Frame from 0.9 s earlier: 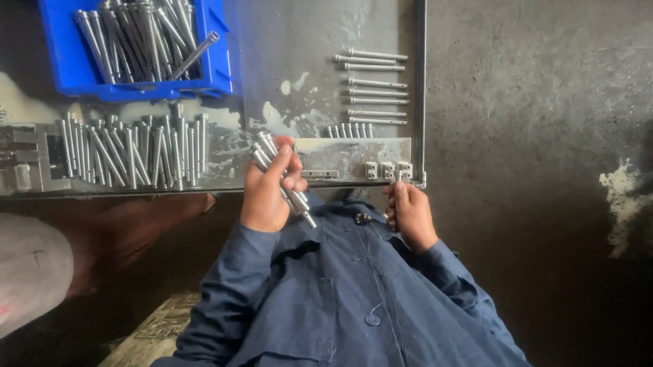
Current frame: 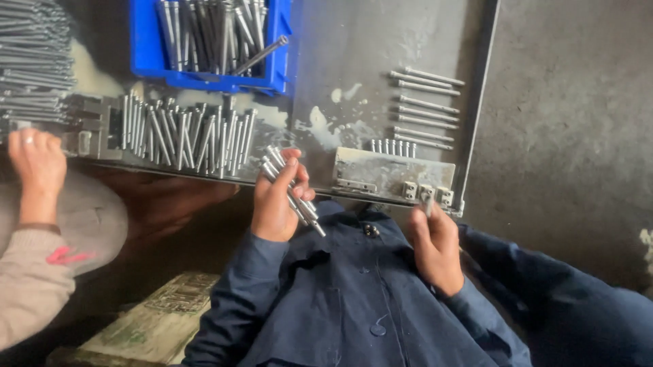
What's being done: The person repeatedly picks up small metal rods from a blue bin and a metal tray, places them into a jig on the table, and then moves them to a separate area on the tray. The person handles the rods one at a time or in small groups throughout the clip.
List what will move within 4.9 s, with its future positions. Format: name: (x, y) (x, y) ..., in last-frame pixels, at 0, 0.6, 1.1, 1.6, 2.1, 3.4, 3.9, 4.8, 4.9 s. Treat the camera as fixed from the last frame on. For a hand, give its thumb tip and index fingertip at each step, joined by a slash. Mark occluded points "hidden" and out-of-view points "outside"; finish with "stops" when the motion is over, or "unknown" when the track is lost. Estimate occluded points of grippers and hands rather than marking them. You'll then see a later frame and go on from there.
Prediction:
bunch of metal rods: (292, 190) (286, 194) (359, 197) (367, 169) (368, 151) (354, 181) (355, 188) (376, 200) (392, 205)
metal rod: hidden hidden (378, 177) (436, 204) (438, 208) (493, 180) (434, 153) (438, 89) (438, 89)
metal rod: hidden hidden hidden hidden hidden hidden hidden (391, 192) (416, 195)
left hand: (296, 160)/(298, 151) (284, 166)/(284, 161) (384, 183)/(378, 159) (376, 151)/(377, 140) (384, 151)/(384, 142) (367, 165)/(366, 184) (381, 186)/(377, 178) (384, 178)/(391, 164) (411, 184)/(411, 170)
right hand: (420, 210)/(412, 223) outside (384, 186)/(390, 157) (442, 212)/(428, 212) (440, 211)/(419, 215) (495, 182)/(461, 197) (423, 154)/(426, 147) (450, 127)/(450, 127) (429, 175)/(434, 162)

